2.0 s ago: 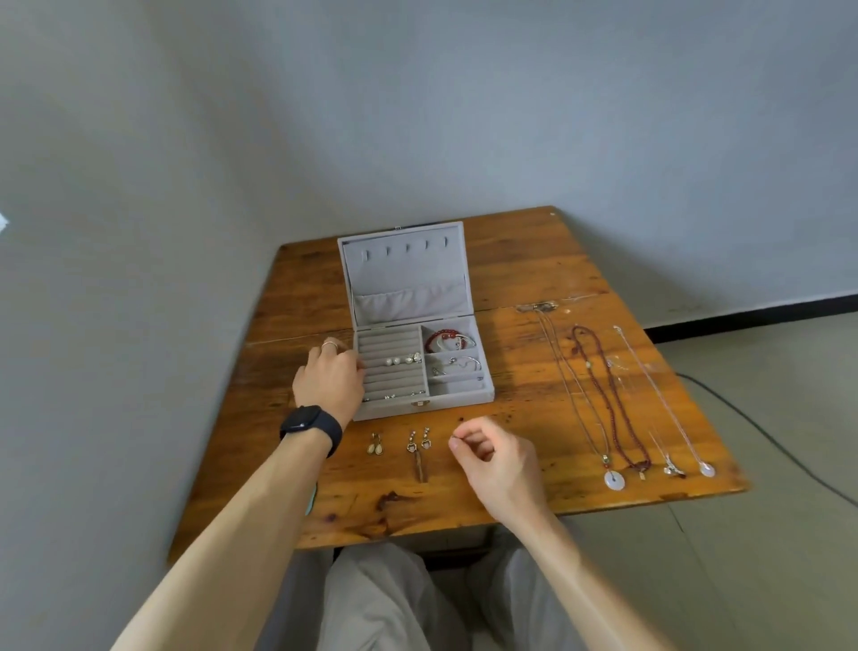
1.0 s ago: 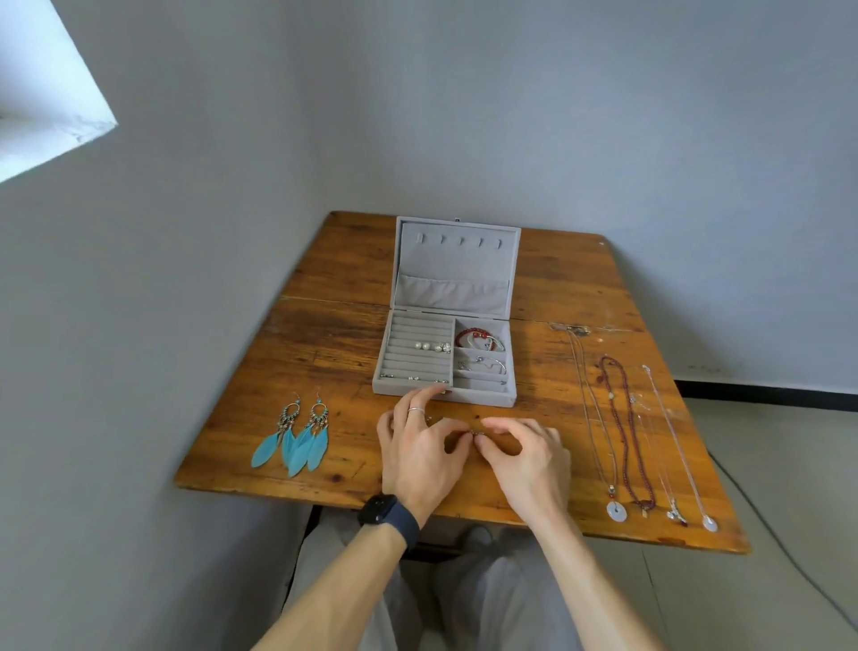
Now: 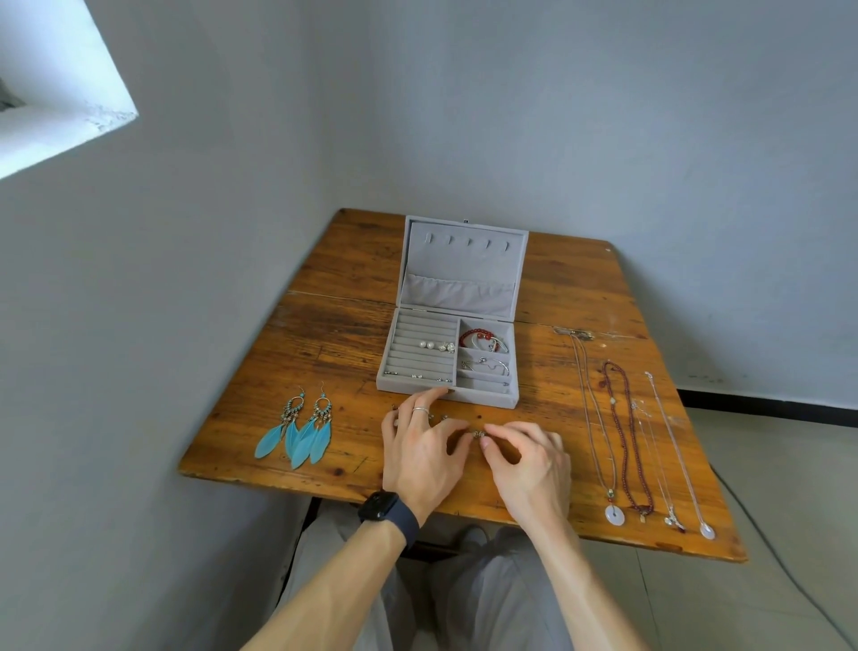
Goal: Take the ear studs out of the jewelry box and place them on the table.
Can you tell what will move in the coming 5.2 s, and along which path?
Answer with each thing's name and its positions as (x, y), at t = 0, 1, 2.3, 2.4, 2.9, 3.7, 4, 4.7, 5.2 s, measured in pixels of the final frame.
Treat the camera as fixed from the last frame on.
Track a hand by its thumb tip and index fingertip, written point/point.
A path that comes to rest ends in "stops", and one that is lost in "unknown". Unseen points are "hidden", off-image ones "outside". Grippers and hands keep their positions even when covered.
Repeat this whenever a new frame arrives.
large pearl ear stud: (430, 345) (429, 344) (518, 442) (526, 441) (525, 438) (515, 444) stops
large pearl ear stud: (422, 344) (422, 344) (422, 371) (446, 400) (501, 439) (504, 442) (508, 435) (513, 437) (508, 443)
left hand: (466, 436)/(461, 431) (408, 350)/(402, 325) (424, 373)/(424, 363) (447, 405)/(448, 392) (501, 438)/(498, 428) (503, 439)/(506, 425) (499, 437)/(502, 420) (510, 427)/(513, 422) (507, 436)/(512, 418)
right hand: (485, 440)/(487, 426) (427, 340)/(432, 334) (519, 448)/(520, 441) (523, 446)/(522, 437) (526, 444)/(526, 432) (517, 451)/(522, 436) (517, 450)/(525, 432) (524, 447)/(525, 431) (515, 450)/(524, 430)

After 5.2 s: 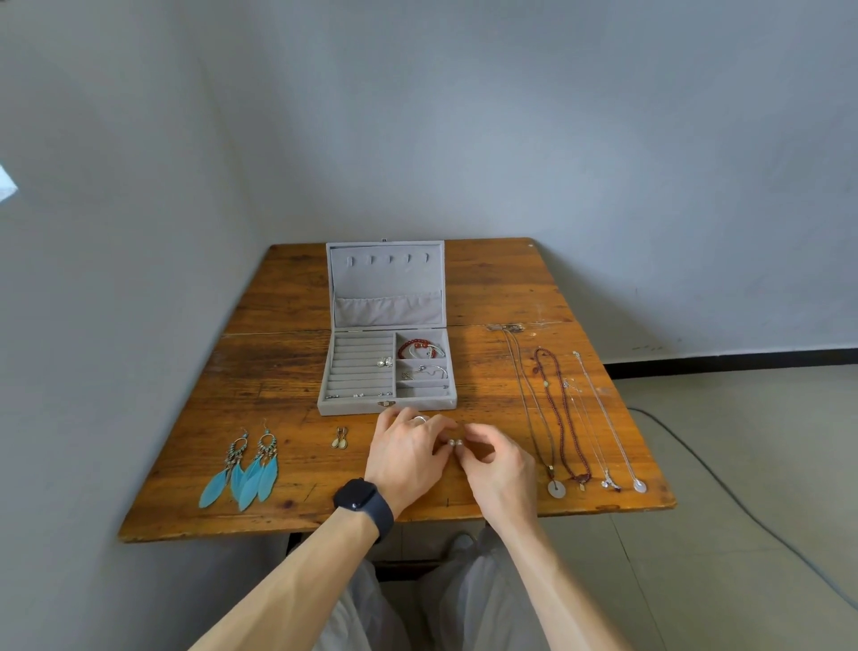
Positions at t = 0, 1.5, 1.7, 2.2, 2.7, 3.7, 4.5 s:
ornate pearl ear stud: (389, 361) (388, 362) (386, 358) (471, 444) (470, 448) (337, 473) (339, 467)
ornate pearl ear stud: (381, 362) (381, 362) (381, 362) (378, 362) (375, 349) (323, 471) (329, 466)
left hand: (449, 435)/(453, 417) (351, 370)/(346, 347) (351, 371)/(345, 348) (372, 357)/(360, 355) (369, 348)/(371, 344) (318, 470)/(321, 458) (322, 463)/(323, 453)
right hand: (459, 447)/(464, 427) (384, 360)/(385, 351) (383, 358)/(385, 354) (471, 451)/(461, 436) (473, 452)/(463, 435) (338, 471)/(339, 463) (344, 473)/(347, 461)

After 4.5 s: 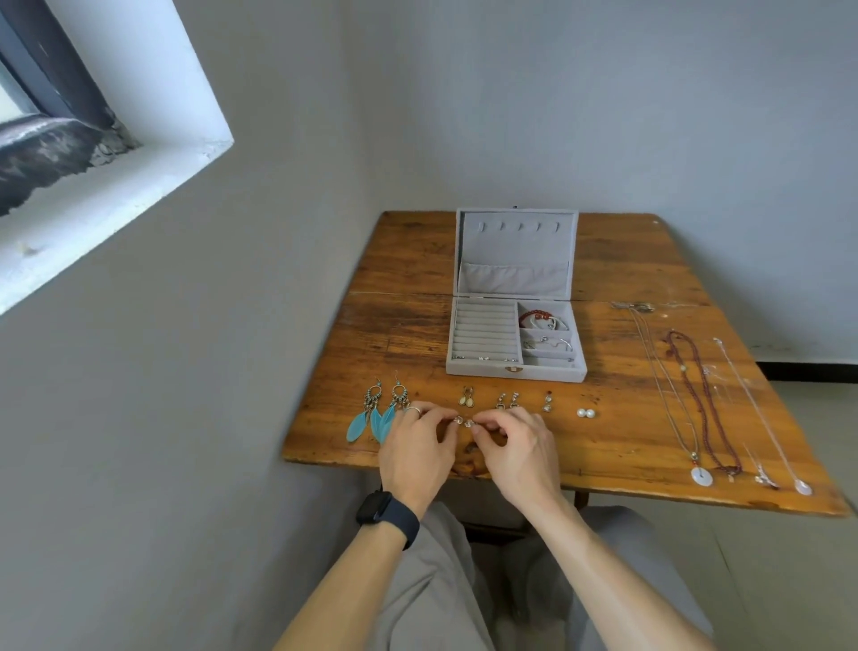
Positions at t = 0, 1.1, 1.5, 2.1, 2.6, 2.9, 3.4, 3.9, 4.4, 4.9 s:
small silver ball ear stud: hidden (486, 354) (488, 356) (509, 386) (544, 427) (545, 426) (546, 429) (540, 426) (517, 436) (512, 430)
small silver ball ear stud: hidden hidden hidden hidden hidden hidden hidden (496, 351) (511, 434) (507, 430)
left hand: (454, 417)/(453, 408) (386, 352)/(373, 335) (381, 358)/(372, 343) (393, 358)/(380, 343) (482, 343)/(486, 340) (474, 343)/(471, 343) (478, 340)/(479, 345) (498, 345)/(491, 346) (511, 437)/(504, 441) (505, 421)/(499, 423)
right hand: (474, 430)/(476, 418) (484, 350)/(484, 338) (484, 348)/(485, 350) (511, 380)/(510, 385) (547, 427)/(546, 434) (548, 426)/(548, 432) (550, 427)/(549, 432) (541, 431)/(541, 433) (521, 442)/(520, 436) (517, 438)/(518, 430)

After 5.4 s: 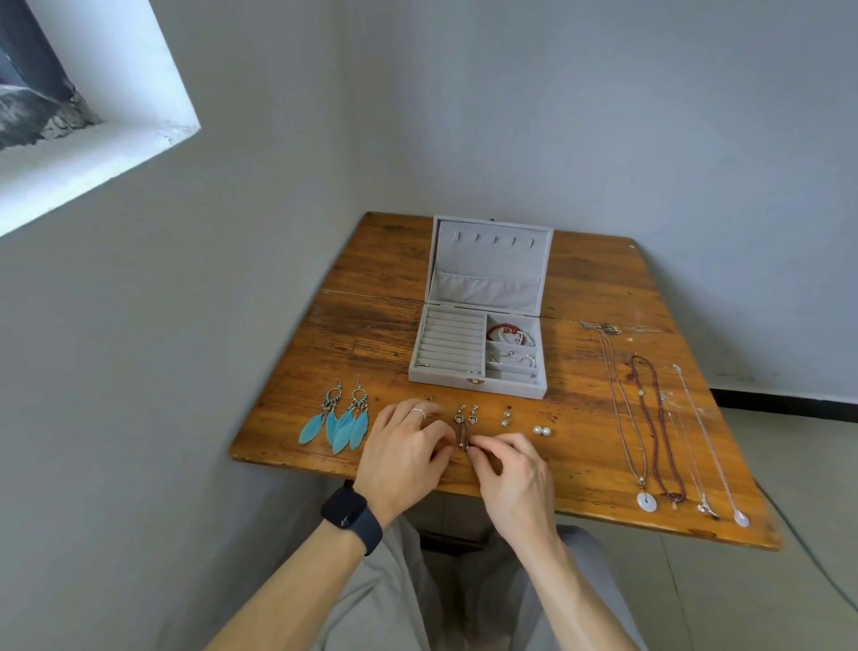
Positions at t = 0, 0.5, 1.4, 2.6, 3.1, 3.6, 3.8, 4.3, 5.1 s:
tiny thin silver ear stud: hidden hidden (474, 379) (521, 441) (523, 437) (524, 439) (525, 439) (523, 441) (504, 453)
tiny thin silver ear stud: hidden hidden hidden hidden hidden hidden hidden (500, 419) (499, 451)
left hand: (449, 444)/(448, 434) (421, 449)/(406, 413) (420, 450)/(404, 414) (461, 353)/(466, 345) (474, 358)/(476, 355) (471, 354)/(470, 358) (470, 350)/(466, 357) (500, 418)/(494, 414) (496, 446)/(493, 441)
right hand: (473, 453)/(474, 440) (474, 458)/(474, 439) (472, 366)/(475, 367) (524, 443)/(523, 450) (526, 441)/(524, 444) (528, 441)/(524, 445) (528, 441)/(525, 445) (525, 445)/(523, 440) (510, 461)/(503, 453)

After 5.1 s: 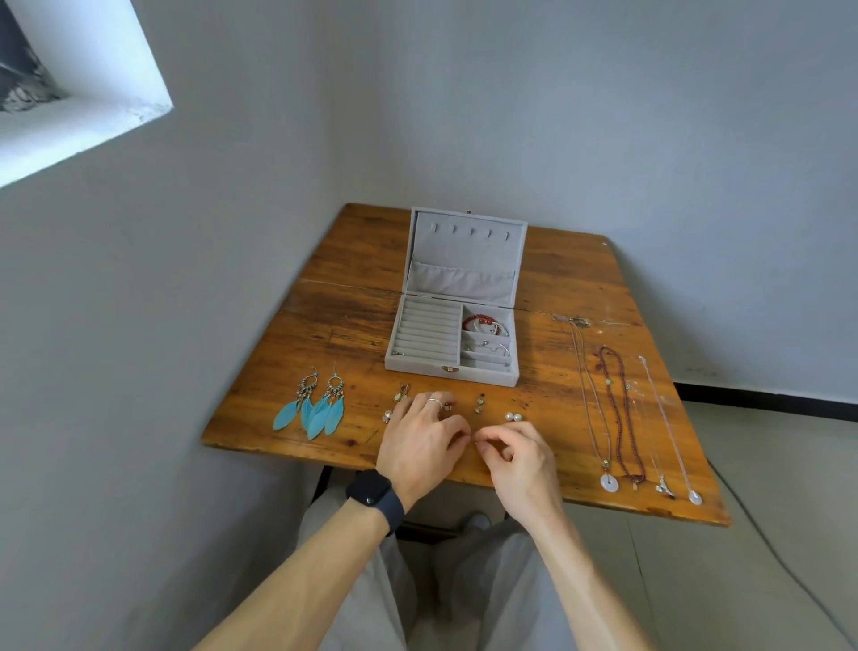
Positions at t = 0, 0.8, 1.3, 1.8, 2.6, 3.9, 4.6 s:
tiny crystal ear stud: hidden hidden hidden hidden (397, 356) (511, 426) (521, 425)
left hand: (468, 431)/(466, 427) (468, 433)/(464, 432) (401, 415)/(405, 402) (371, 424)/(368, 393) (371, 425)/(368, 394) (368, 419)/(368, 391) (399, 350)/(398, 347)
right hand: (481, 446)/(474, 438) (480, 444)/(482, 431) (480, 449)/(480, 432) (428, 382)/(425, 368) (401, 354)/(400, 347) (515, 430)/(504, 420) (525, 429)/(516, 419)

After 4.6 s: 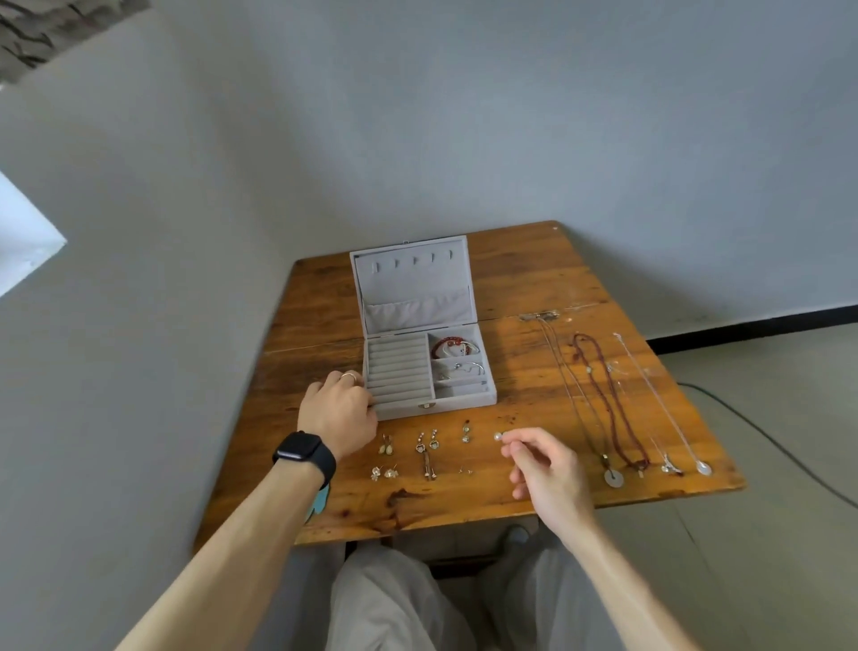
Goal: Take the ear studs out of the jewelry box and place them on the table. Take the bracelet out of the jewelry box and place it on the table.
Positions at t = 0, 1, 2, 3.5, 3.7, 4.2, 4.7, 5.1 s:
tiny crystal ear stud: (509, 444) (510, 443) (513, 470) stops
tiny crystal ear stud: (373, 407) (389, 406) (505, 469) stops
left hand: (371, 401)/(371, 396) (385, 402)/(386, 402) (500, 459)/(502, 456) (501, 459)/(500, 455) (491, 455)/(492, 445) (424, 381)/(411, 356) (418, 381)/(406, 357) (417, 380)/(404, 355)
right hand: (515, 447)/(502, 440) (513, 442)/(512, 429) (516, 468)/(512, 465) (519, 470)/(518, 459) (523, 475)/(521, 461) (528, 484)/(524, 460) (456, 341)/(455, 338) (443, 343)/(446, 347)

